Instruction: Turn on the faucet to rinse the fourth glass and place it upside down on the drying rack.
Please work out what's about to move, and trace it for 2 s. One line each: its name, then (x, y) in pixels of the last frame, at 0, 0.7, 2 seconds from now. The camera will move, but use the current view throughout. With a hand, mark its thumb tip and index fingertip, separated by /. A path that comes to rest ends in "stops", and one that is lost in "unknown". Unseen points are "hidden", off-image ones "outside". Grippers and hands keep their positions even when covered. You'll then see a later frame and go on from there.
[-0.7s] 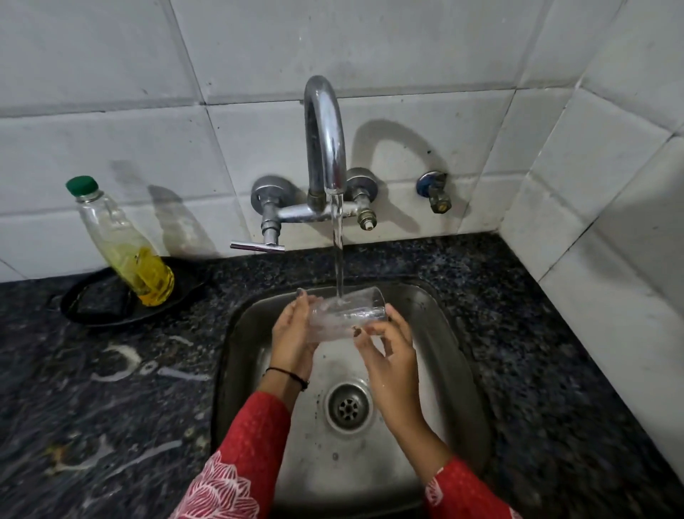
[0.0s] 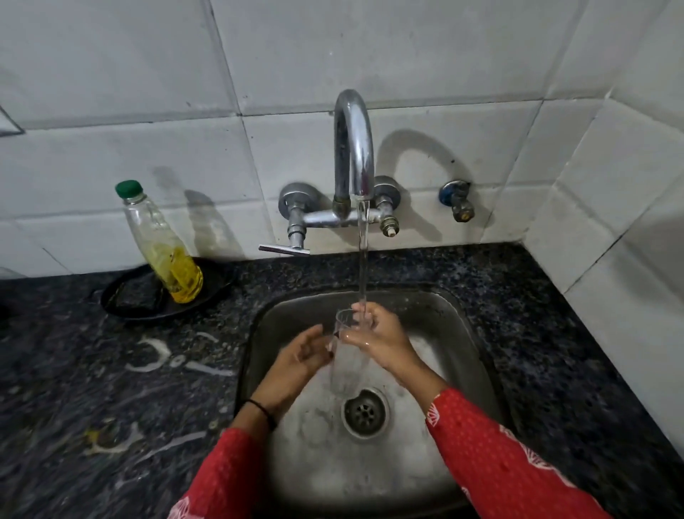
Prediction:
clear drinking glass: (349, 351) (352, 348) outside
left hand: (329, 351)/(323, 325) (321, 290)/(299, 260) outside
right hand: (339, 331)/(350, 310) (357, 313)/(371, 298) outside

